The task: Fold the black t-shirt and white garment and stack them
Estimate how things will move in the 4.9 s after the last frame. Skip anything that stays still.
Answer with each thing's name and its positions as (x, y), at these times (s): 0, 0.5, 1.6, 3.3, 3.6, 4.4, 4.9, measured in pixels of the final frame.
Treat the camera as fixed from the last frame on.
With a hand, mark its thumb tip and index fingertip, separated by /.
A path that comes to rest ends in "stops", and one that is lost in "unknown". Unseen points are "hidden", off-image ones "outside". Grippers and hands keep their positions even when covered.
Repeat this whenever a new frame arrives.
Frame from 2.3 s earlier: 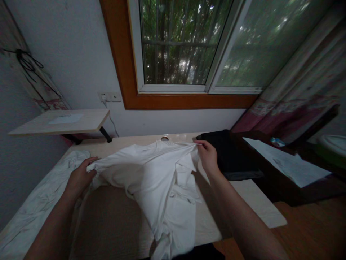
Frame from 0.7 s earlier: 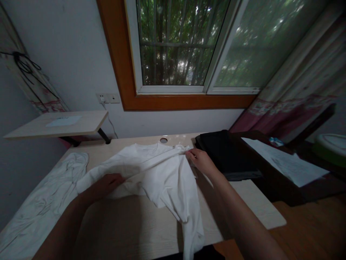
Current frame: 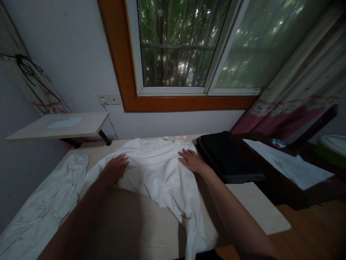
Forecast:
white t-shirt: (156, 172) (157, 164) (156, 160) (154, 154) (155, 155) (155, 158) (152, 163)
left hand: (126, 164)/(129, 160) (133, 154)/(135, 152) (125, 165)/(132, 159) (149, 184)/(149, 174) (153, 189)/(149, 169) (144, 178)/(145, 175) (111, 171)/(116, 166)
right hand: (179, 159)/(179, 154) (181, 151)/(180, 148) (183, 158)/(179, 154) (172, 163)/(170, 166) (168, 160)/(160, 161) (172, 159)/(170, 159) (179, 172)/(176, 173)

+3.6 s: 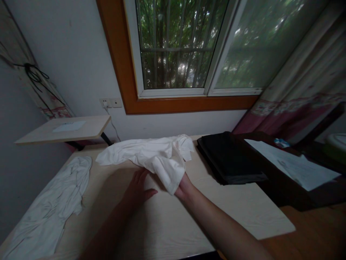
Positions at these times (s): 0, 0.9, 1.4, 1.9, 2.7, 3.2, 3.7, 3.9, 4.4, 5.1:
white t-shirt: (155, 156) (156, 159) (152, 164) (144, 185) (152, 192) (150, 192) (150, 193) (151, 193) (151, 193) (152, 198)
left hand: (154, 190)/(150, 170) (145, 179)/(146, 176) (113, 172)/(117, 167) (110, 192)/(117, 186) (120, 176)/(121, 171) (113, 190)/(113, 181) (108, 214)/(115, 204) (112, 217)/(118, 209) (128, 184)/(130, 178) (120, 203)/(117, 210)
right hand: (168, 161)/(160, 162) (171, 159)/(170, 160) (178, 173)/(177, 173) (177, 174)/(175, 172) (196, 165)/(195, 161) (179, 171)/(176, 165) (183, 172)/(182, 174) (188, 169)/(187, 172) (175, 178)/(175, 173) (183, 205)/(181, 204)

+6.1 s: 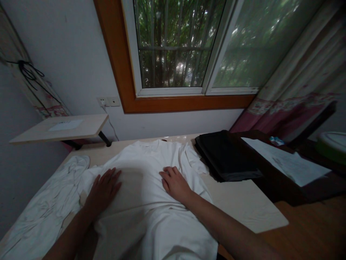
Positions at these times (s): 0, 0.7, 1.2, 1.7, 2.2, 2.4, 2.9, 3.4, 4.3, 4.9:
left hand: (118, 185)/(120, 173) (93, 170)/(94, 168) (112, 193)/(117, 190) (108, 182)/(111, 175) (88, 178)/(86, 182) (79, 170)/(76, 174) (74, 164)/(69, 168) (117, 168)/(119, 168) (131, 161)/(131, 155) (135, 180)/(137, 172)
right hand: (164, 180)/(160, 174) (175, 164)/(172, 161) (176, 166)/(171, 162) (177, 167)/(171, 163) (176, 167)/(171, 163) (177, 167)/(171, 163) (175, 168)/(169, 163) (173, 166)/(169, 161) (177, 157)/(176, 151) (176, 169)/(173, 164)

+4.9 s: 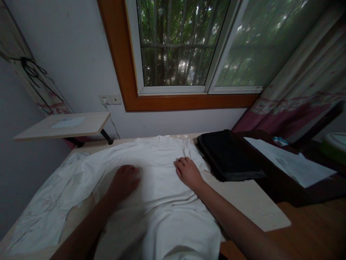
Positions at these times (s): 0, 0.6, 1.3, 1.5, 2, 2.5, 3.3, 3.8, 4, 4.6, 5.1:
white t-shirt: (152, 194) (151, 197) (151, 198) (152, 199) (152, 201) (150, 200) (154, 193) stops
left hand: (136, 178)/(138, 170) (122, 205)/(118, 207) (120, 196)/(123, 195) (131, 181)/(134, 174) (128, 181)/(129, 182) (125, 173)/(129, 170) (129, 154)/(127, 148) stops
right hand: (178, 167)/(174, 163) (178, 182)/(176, 182) (173, 183)/(171, 181) (167, 176)/(165, 169) (163, 178)/(162, 177) (182, 156)/(179, 152) (183, 142)/(184, 138) (191, 150)/(192, 147) (196, 157)/(194, 153) (190, 166)/(193, 157) (189, 167)/(192, 159)

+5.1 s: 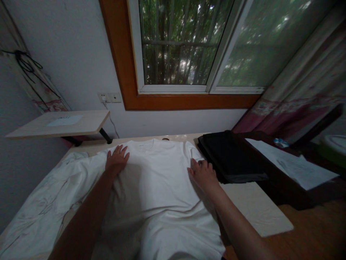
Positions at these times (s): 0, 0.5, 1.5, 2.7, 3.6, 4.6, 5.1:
left hand: (128, 154)/(126, 147) (127, 154)/(127, 147) (128, 154)/(127, 147) (152, 160)/(152, 158) (152, 157)/(147, 155) (151, 165)/(151, 158) (151, 165)/(152, 159)
right hand: (191, 169)/(194, 160) (191, 166)/(194, 159) (195, 151)/(190, 138) (198, 177)/(191, 169) (198, 180)/(195, 177) (177, 190)/(173, 187) (177, 185)/(174, 185)

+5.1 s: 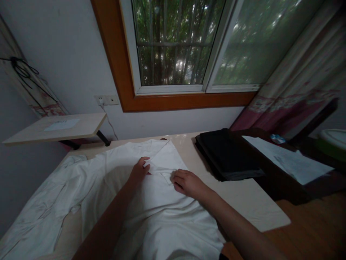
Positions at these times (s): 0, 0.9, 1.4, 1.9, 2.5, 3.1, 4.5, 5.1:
right hand: (175, 184)/(172, 184) (193, 180)/(192, 175) (196, 178)/(197, 176) (188, 158)/(187, 161) (170, 144)/(168, 143) (176, 141)/(173, 139) (187, 164)/(184, 162) (198, 179)/(197, 178)

